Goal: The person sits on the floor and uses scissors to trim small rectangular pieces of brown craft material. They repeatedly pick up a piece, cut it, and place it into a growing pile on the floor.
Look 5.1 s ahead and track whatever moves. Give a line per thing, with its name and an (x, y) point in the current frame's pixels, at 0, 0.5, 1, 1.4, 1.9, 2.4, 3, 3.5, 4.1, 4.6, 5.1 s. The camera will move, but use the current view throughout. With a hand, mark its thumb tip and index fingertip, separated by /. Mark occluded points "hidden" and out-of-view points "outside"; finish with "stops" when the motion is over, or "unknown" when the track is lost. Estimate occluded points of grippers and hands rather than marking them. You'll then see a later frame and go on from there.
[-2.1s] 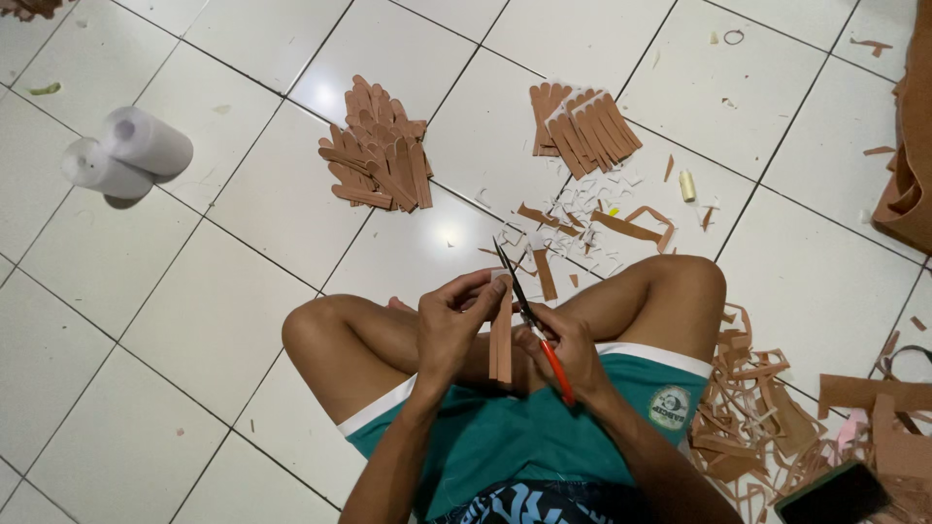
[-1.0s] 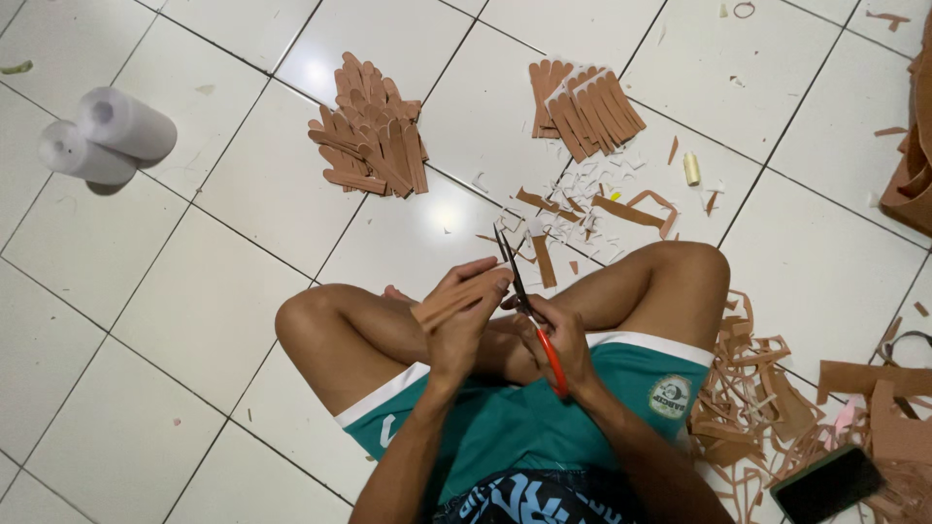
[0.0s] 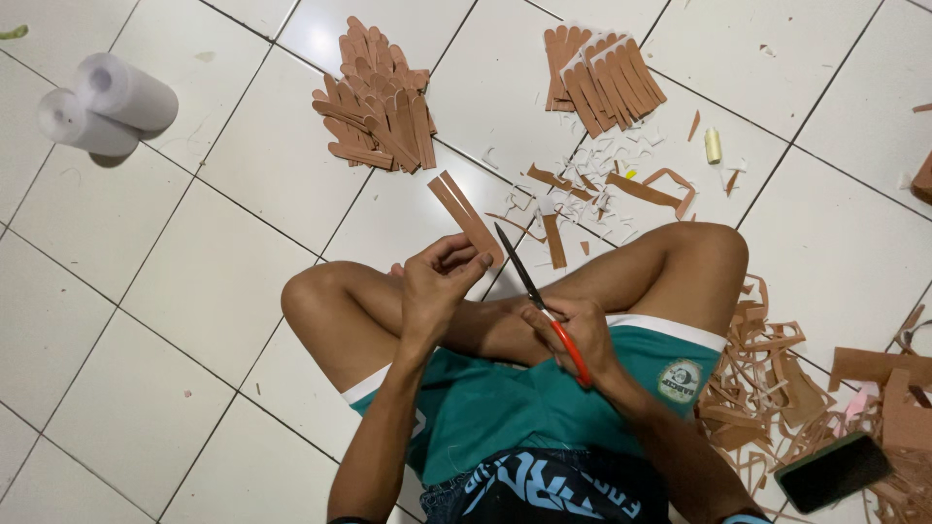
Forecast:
red-handled scissors: (548, 311) (576, 263) (545, 295) (549, 295) (559, 303) (559, 309) (560, 309) (568, 293) (574, 267) stops
brown rounded strip: (466, 218) (515, 298) (509, 304) (509, 303) (474, 274) (474, 280) (470, 280) (501, 259) (410, 179) (405, 147) (397, 148)
left hand: (488, 257)/(483, 238) (510, 296)/(516, 273) (517, 293)/(516, 282) (521, 307)/(519, 295) (486, 268)/(482, 253) (488, 275)/(488, 258) (487, 278)/(486, 259) (483, 275)/(476, 254) (395, 142)/(387, 105) (405, 165)/(389, 155) (401, 156)/(397, 156)
right hand: (528, 313)/(531, 328) (535, 279)/(544, 262) (528, 300)/(539, 272) (534, 300)/(541, 276) (535, 327)/(557, 290) (538, 335)/(563, 304) (539, 334)/(569, 310) (550, 305)/(563, 289) (568, 263)/(561, 283) stops

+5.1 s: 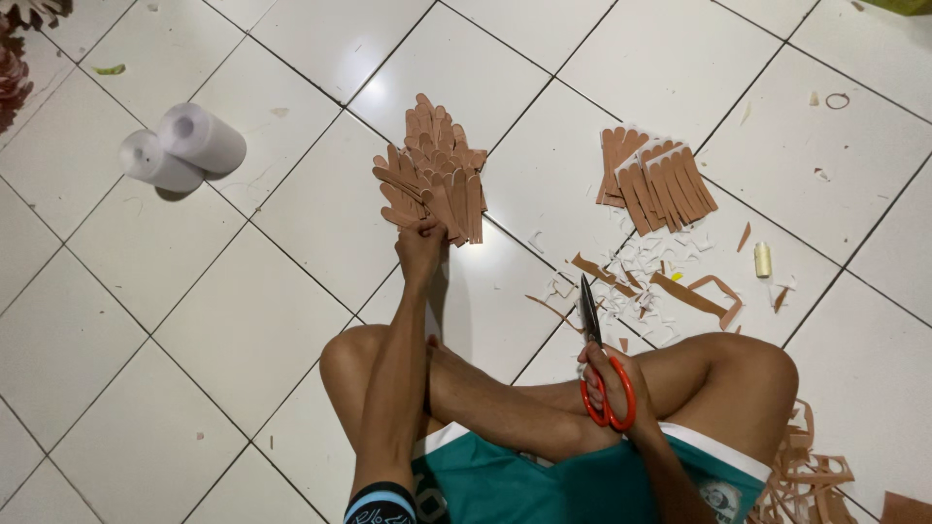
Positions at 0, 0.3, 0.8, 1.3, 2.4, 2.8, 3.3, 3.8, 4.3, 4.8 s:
red-handled scissors: (597, 352) (591, 351) (579, 346) (576, 334) (571, 371) (572, 371) (577, 377) (580, 388) (572, 374) (570, 385)
brown scalloped sheet of strips: (680, 186) (680, 186) (680, 186) (642, 208) (591, 328) (581, 319) stops
brown rounded strip: hidden hidden hidden hidden hidden (549, 363) (538, 375) (518, 369) (509, 353) (495, 317)
left hand: (444, 218)/(439, 216) (471, 232)/(467, 230) (627, 185)/(622, 160) (602, 200)/(598, 188) (544, 311)/(542, 296) (540, 314)/(536, 296) (550, 330)/(545, 313) (532, 329)/(537, 306) (552, 335)/(549, 320) (537, 336)/(520, 305)
right hand: (593, 346)/(581, 366) (595, 344)/(574, 363) (599, 340)/(553, 351) (581, 327)/(549, 338) (545, 366)/(560, 344) (557, 371)/(557, 354) (553, 376)/(561, 347) (556, 383)/(555, 375) (552, 366)/(550, 353) (546, 380)/(546, 373)

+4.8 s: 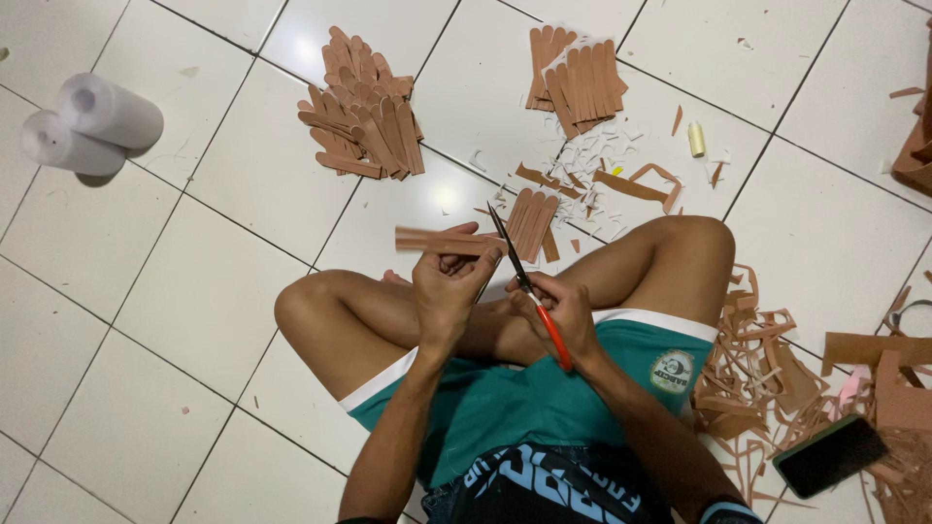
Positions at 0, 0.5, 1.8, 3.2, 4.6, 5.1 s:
red-handled scissors: (533, 295) (536, 299) (560, 267) (565, 260) (537, 292) (541, 287)
brown scalloped sheet of strips: (530, 223) (530, 223) (530, 223) (533, 231) (541, 249) (545, 225)
brown rounded strip: (450, 243) (456, 219) (374, 151) hidden hidden hidden
left hand: (492, 252)/(473, 228) (487, 248)/(478, 234) (381, 176)/(358, 151) (521, 216)/(517, 184) (504, 234)/(500, 222) (506, 243)/(500, 223)
right hand: (509, 293)/(510, 290) (512, 300)/(520, 297) (552, 261)/(542, 278) (577, 253)/(545, 267) (524, 294)/(520, 276) (524, 284)/(523, 270)

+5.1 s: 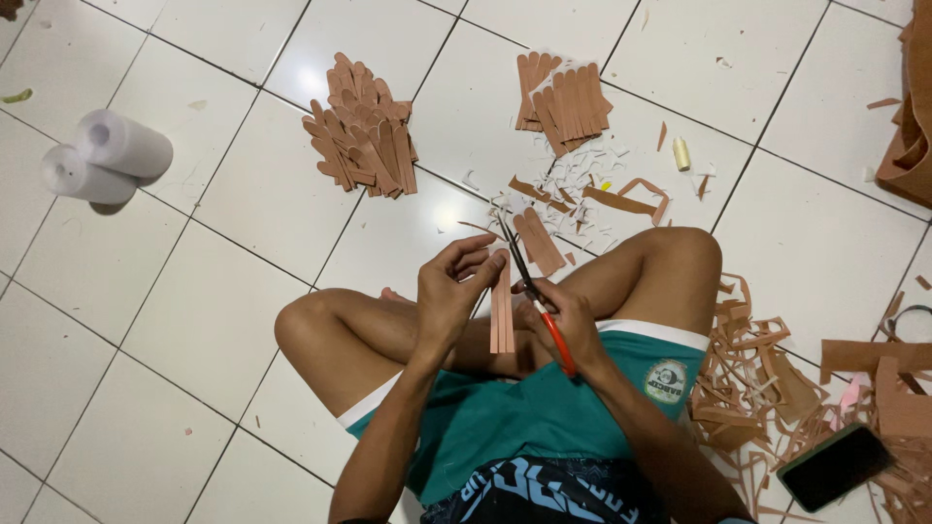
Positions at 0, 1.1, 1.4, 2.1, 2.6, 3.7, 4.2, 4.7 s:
red-handled scissors: (536, 301) (528, 294) (531, 305) (534, 311) (558, 270) (563, 274) (555, 275) (523, 311)
brown scalloped sheet of strips: (539, 242) (539, 242) (539, 242) (539, 242) (539, 242) (539, 242) (536, 241) (487, 249)
brown rounded strip: (501, 303) (465, 286) (452, 262) (462, 228) (489, 324) (365, 155) stops
left hand: (500, 259)/(493, 239) (501, 263)/(499, 250) (492, 264)/(477, 241) (481, 260)/(476, 242) (495, 298)/(497, 282) (472, 243)/(464, 228) (524, 222)/(511, 210) (465, 225)/(461, 209)
right hand: (519, 299)/(519, 285) (508, 291)/(506, 288) (505, 302)/(509, 304) (509, 312)/(525, 319) (521, 286)/(529, 271) (541, 275)/(541, 277) (536, 274)/(531, 276) (510, 316)/(516, 321)

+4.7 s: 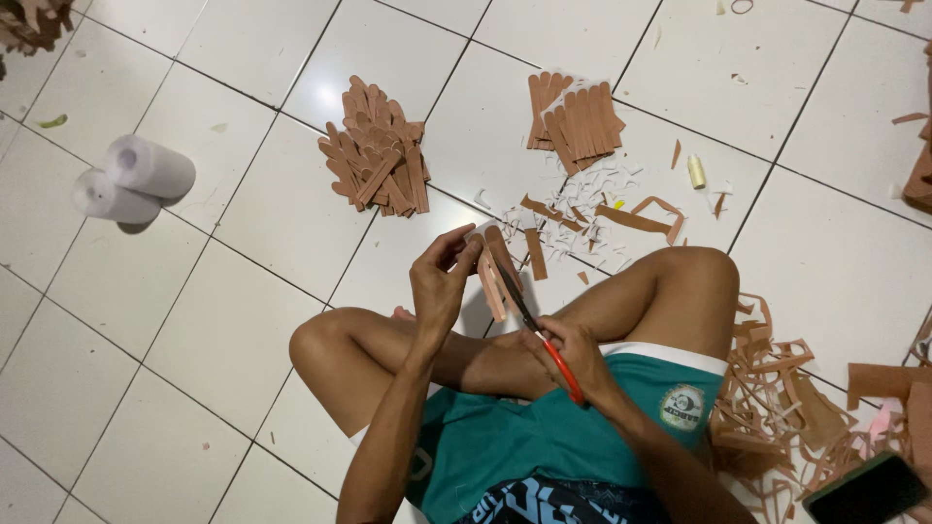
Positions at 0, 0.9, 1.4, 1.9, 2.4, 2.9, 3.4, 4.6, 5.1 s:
red-handled scissors: (536, 329) (547, 325) (546, 321) (550, 328) (541, 319) (543, 330) (547, 330) (542, 323) (569, 292)
brown scalloped sheet of strips: (498, 269) (532, 285) stops
brown rounded strip: hidden (522, 316) (499, 324) (489, 315) (473, 306) (467, 256) (467, 246) (511, 333) (414, 179)
left hand: (477, 244)/(473, 227) (510, 274)/(507, 257) (506, 281)/(499, 266) (496, 286)/(502, 266) (509, 289)/(510, 275) (498, 283)/(486, 272) (490, 283)/(484, 265) (518, 331)/(519, 319) (425, 200)/(409, 199)
right hand: (522, 334)/(528, 338) (535, 324)/(535, 330) (528, 324)/(528, 303) (530, 329)/(532, 322) (521, 317)/(516, 307) (520, 331)/(526, 326) (526, 334)/(535, 336) (522, 331)/(536, 303) (546, 302)/(547, 295)

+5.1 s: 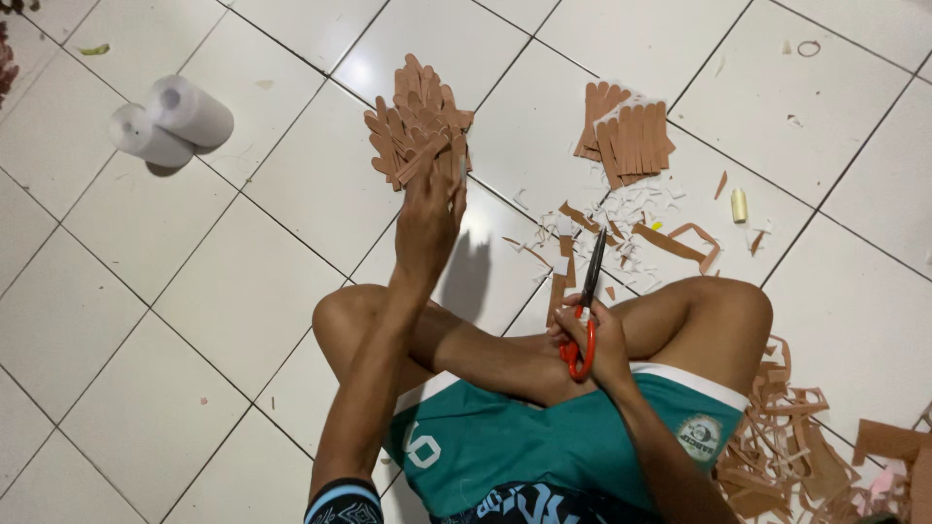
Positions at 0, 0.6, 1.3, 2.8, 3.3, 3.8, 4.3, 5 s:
red-handled scissors: (585, 306) (585, 302) (589, 307) (548, 349) (572, 348) (577, 347) (605, 334) (600, 309)
brown scalloped sheet of strips: (558, 297) (558, 297) (558, 297) (521, 305) (531, 317) (537, 328) (523, 322) (541, 349)
brown rounded strip: (453, 167) (431, 157) hidden hidden hidden hidden hidden hidden
left hand: (461, 190)/(445, 186) (438, 178)/(433, 159) (399, 152)/(389, 141) (498, 264)/(498, 245) (506, 277)/(499, 260) (509, 287)/(507, 270) (527, 304)/(512, 266) (529, 322)/(535, 329)
right hand: (561, 312)/(562, 305) (563, 305)/(562, 303) (568, 309)/(568, 308) (536, 364)/(551, 344) (559, 358)/(576, 333) (563, 358)/(582, 332) (584, 343)/(588, 330) (567, 324)/(574, 307)

